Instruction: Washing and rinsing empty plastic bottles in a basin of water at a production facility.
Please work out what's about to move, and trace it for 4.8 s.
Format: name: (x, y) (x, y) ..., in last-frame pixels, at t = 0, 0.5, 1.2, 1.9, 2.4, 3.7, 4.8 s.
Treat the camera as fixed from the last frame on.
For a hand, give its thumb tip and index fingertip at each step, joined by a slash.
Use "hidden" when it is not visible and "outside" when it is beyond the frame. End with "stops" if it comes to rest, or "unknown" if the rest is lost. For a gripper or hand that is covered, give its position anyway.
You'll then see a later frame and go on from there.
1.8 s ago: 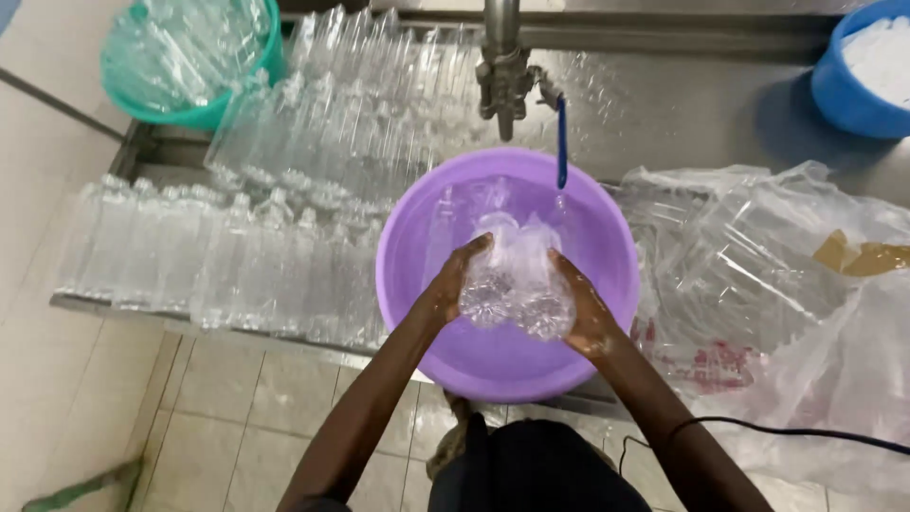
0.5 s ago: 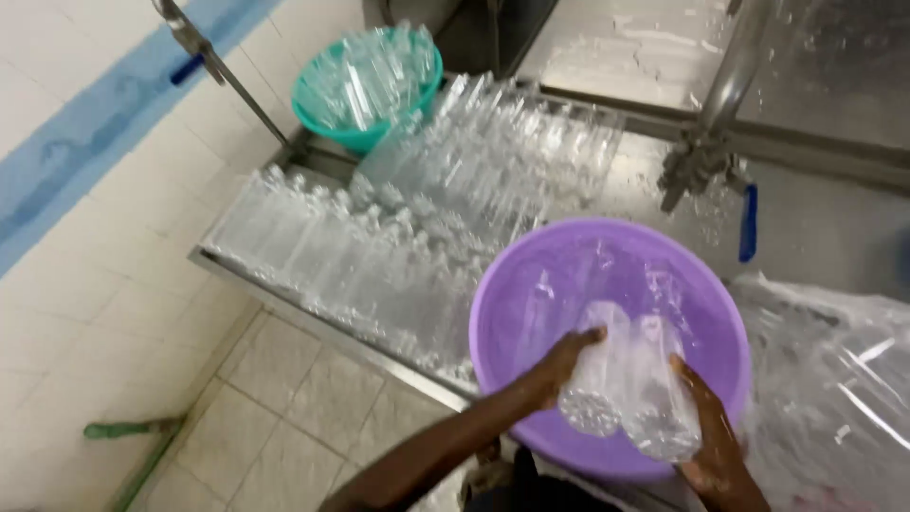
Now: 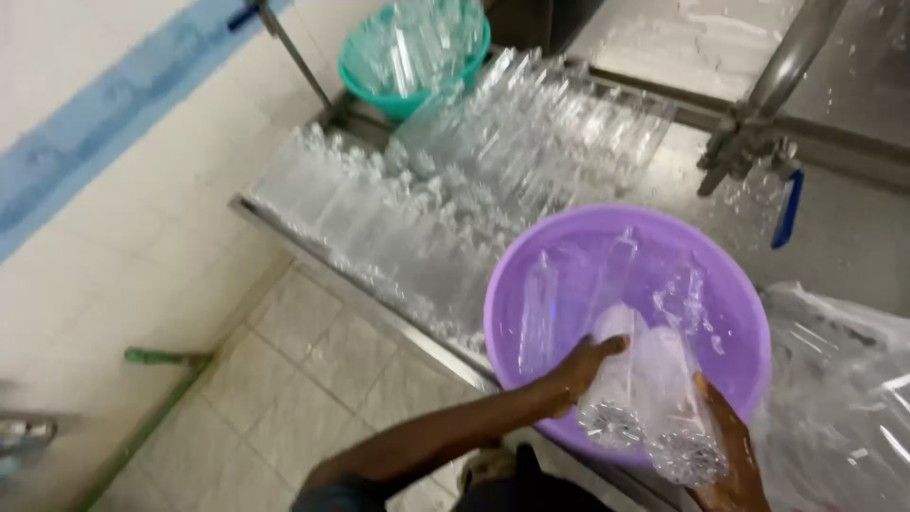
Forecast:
clear plastic bottle: (614, 378) (638, 428) (590, 329) (448, 179) (457, 127) (448, 129) (448, 129)
clear plastic bottle: (677, 404) (711, 451) (703, 408) (489, 195) (481, 141) (470, 148) (470, 148)
clear plastic bottle: (537, 313) (537, 313) (537, 313) (537, 313) hidden (588, 324) (598, 326)
clear plastic bottle: (613, 273) (613, 273) (613, 273) (613, 273) (613, 273) (625, 345) (628, 344)
left hand: (628, 338)/(596, 334) (559, 457)/(630, 379) (557, 299)/(609, 293) (458, 162)/(451, 167) (460, 123)/(446, 110) (611, 348)/(591, 335) (619, 347)/(585, 327)
right hand: (681, 470)/(709, 388) (734, 425)/(716, 415) (692, 401)/(659, 372) (496, 176)/(503, 188) (488, 157)/(501, 155) (591, 365)/(649, 340) (602, 354)/(662, 331)

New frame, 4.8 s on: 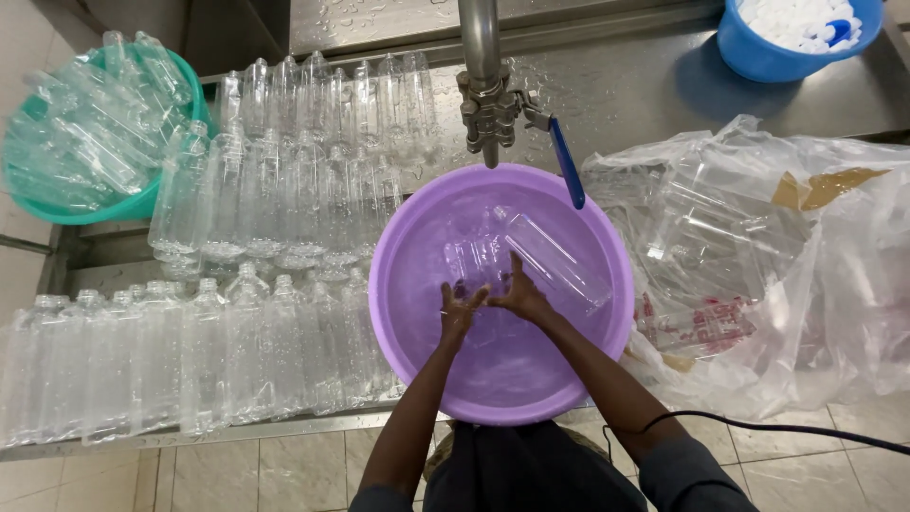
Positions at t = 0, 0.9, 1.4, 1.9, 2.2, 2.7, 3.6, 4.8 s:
left hand: (490, 286)/(455, 286) (489, 286)/(450, 283) (489, 284)/(459, 283) (489, 281)/(456, 280) (488, 284)/(456, 281) (487, 285)/(456, 283) (487, 284)/(457, 282) (461, 273)/(454, 286)
right hand: (482, 301)/(511, 249) (477, 304)/(510, 253) (469, 302)/(493, 281) (475, 301)/(498, 280) (469, 301)/(494, 276) (472, 301)/(498, 274) (477, 301)/(508, 253) (477, 302)/(514, 257)

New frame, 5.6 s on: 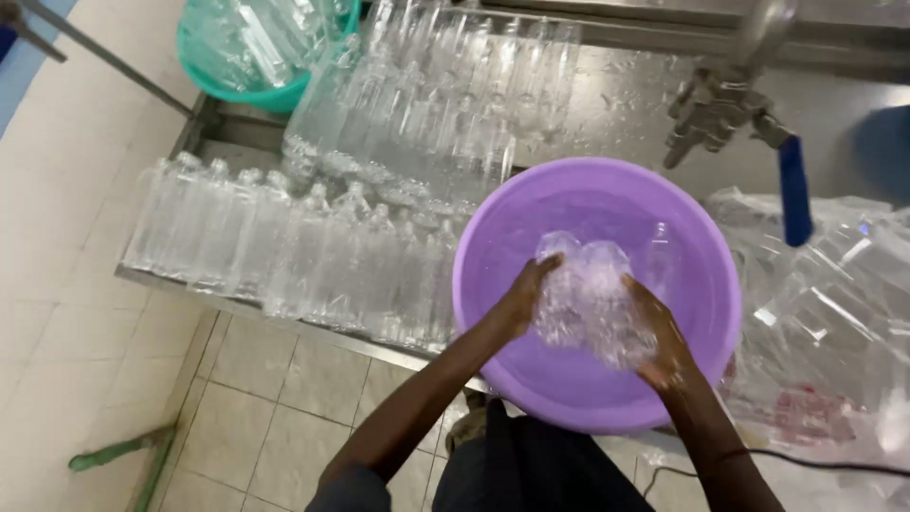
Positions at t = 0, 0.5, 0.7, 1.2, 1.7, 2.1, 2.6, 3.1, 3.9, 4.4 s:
clear plastic bottle: (559, 290) (573, 313) (567, 350) (543, 353) (550, 332) (554, 363) (530, 329) (529, 280) (258, 237) (195, 211)
clear plastic bottle: (614, 304) (637, 325) (649, 354) (609, 367) (607, 350) (626, 365) (641, 348) (660, 312) (313, 246) (208, 208)
left hand: (548, 253)/(562, 251) (571, 276)/(551, 267) (572, 308)/(545, 286) (545, 308)/(525, 287) (550, 299)/(530, 279) (549, 329)/(532, 298) (519, 286)/(539, 274) (510, 322)/(532, 240) (247, 240)/(246, 216) (194, 198)/(161, 186)
right hand: (631, 365)/(635, 284) (653, 307)/(653, 310) (671, 354)/(675, 343) (618, 337)/(604, 338) (629, 337)/(633, 338) (649, 360)/(614, 355) (668, 316)/(610, 326) (653, 315)/(604, 293) (337, 251)/(337, 245) (191, 218)/(253, 205)

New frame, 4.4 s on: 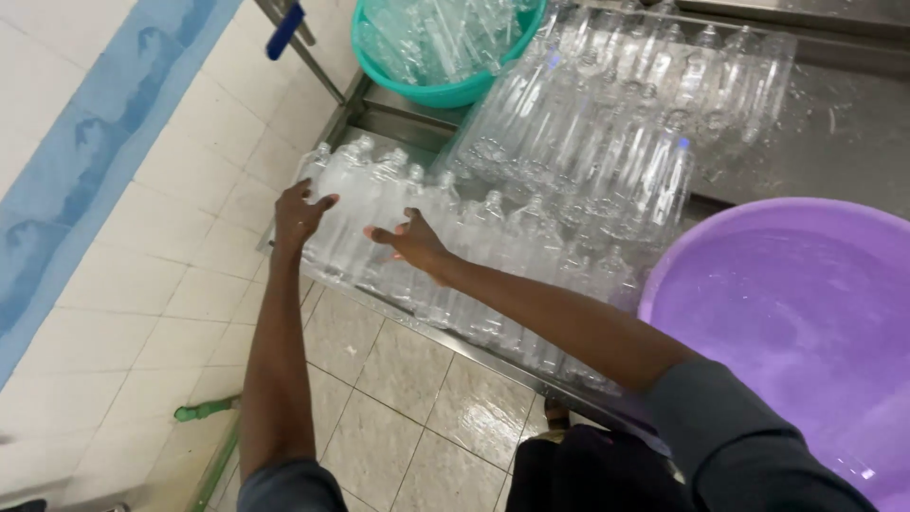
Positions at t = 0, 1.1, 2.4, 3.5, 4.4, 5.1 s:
clear plastic bottle: (333, 206) hidden (368, 217) stops
clear plastic bottle: (904, 387) (904, 387) (725, 322) (743, 318) stops
clear plastic bottle: hidden hidden (785, 348) (788, 333) (792, 333) (801, 332)
left hand: (340, 196)/(308, 180) outside/(834, 356) (750, 352)/(701, 315) (761, 343)/(714, 303) stops
right hand: (365, 226)/(407, 212) outside (744, 368)/(793, 343) (745, 358)/(808, 329) (757, 359)/(817, 330) (760, 357)/(823, 330)

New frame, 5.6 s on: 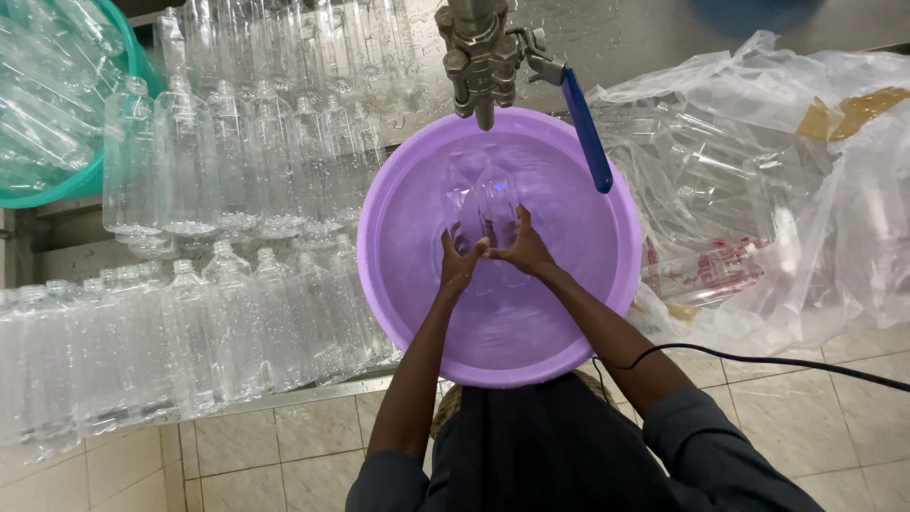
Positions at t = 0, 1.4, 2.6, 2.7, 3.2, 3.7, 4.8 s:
clear plastic bottle: (464, 222) (466, 219) (463, 220) (463, 218) (473, 237) (483, 257) (486, 292)
clear plastic bottle: (499, 215) (501, 213) (499, 213) (499, 211) (514, 229) (532, 248) (562, 263)
left hand: (489, 236)/(453, 218) (488, 236)/(455, 219) (487, 234)/(455, 218) (489, 234)/(455, 218) (466, 248)/(463, 230) (469, 237)/(477, 224) (472, 276)/(456, 264)
right hand: (481, 253)/(517, 202) (484, 253)/(515, 204) (481, 252)/(515, 206) (481, 251)/(513, 207) (554, 230)/(525, 213) (551, 286)/(539, 240) (584, 306)/(579, 247)

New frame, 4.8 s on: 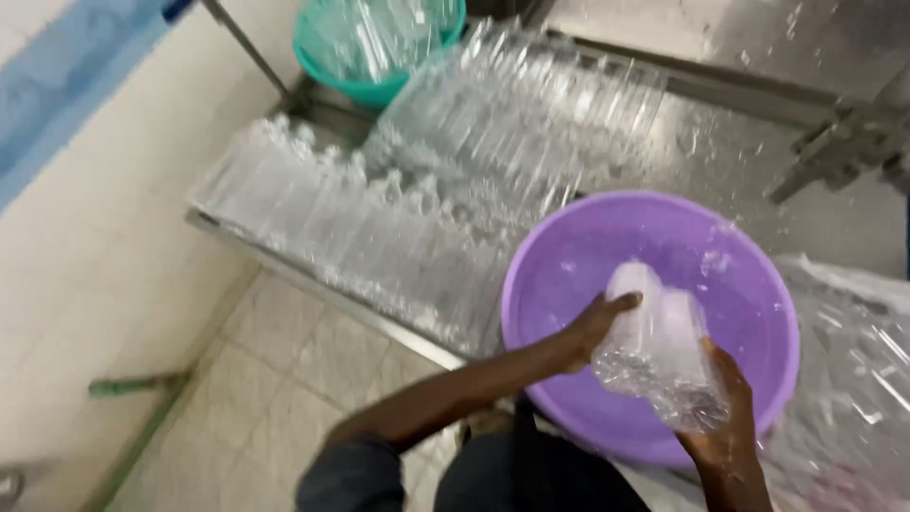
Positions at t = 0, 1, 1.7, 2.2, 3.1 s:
clear plastic bottle: (627, 330) (618, 339) (674, 305) (648, 285) (316, 170)
clear plastic bottle: (685, 361) (692, 361) (777, 366) (761, 355) (363, 184)
left hand: (641, 306)/(606, 294) (621, 292)/(593, 287) (649, 257)/(659, 257) (621, 330)/(624, 245) (318, 167)/(291, 140)
right hand: (682, 411)/(712, 359) (718, 356)/(706, 343) (733, 352)/(702, 342) (748, 346)/(710, 314) (337, 188)/(378, 187)

